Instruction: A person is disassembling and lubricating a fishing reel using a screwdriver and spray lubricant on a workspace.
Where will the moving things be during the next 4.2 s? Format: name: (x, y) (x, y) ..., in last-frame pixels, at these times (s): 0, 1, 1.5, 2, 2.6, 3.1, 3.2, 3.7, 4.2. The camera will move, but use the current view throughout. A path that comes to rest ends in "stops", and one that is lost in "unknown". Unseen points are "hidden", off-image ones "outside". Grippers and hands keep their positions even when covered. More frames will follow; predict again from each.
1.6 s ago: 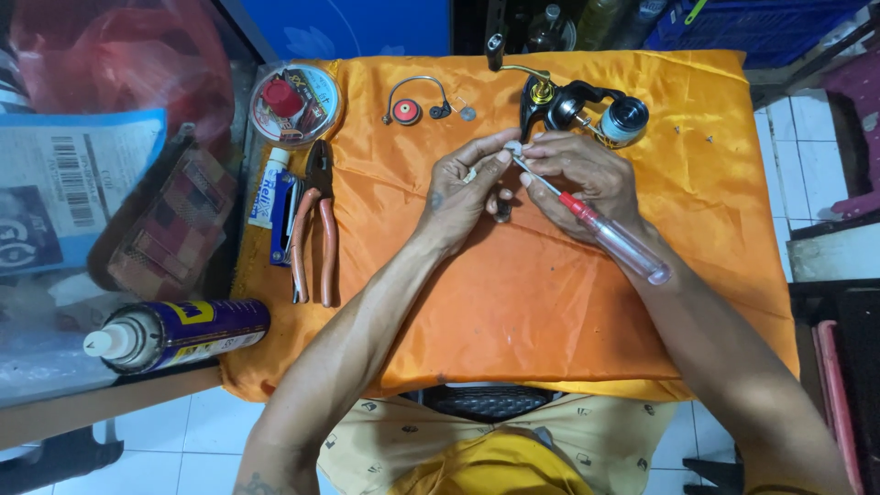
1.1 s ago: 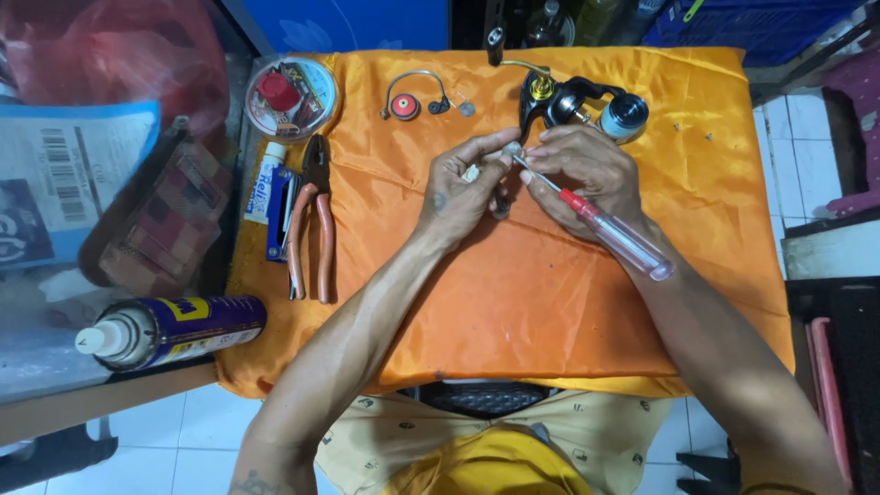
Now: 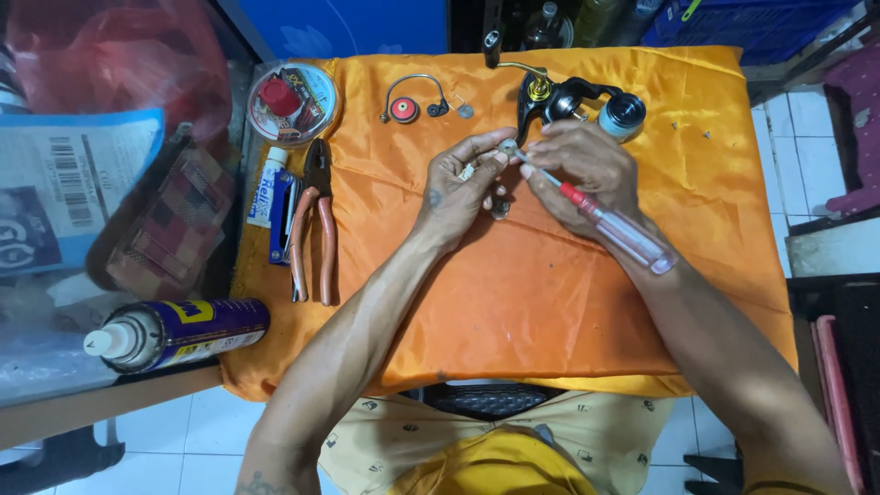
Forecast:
screwdriver with clear and red handle: (593, 210) (588, 212) (587, 215) (589, 212) (586, 216) (583, 220) (579, 224) (582, 218) (574, 225)

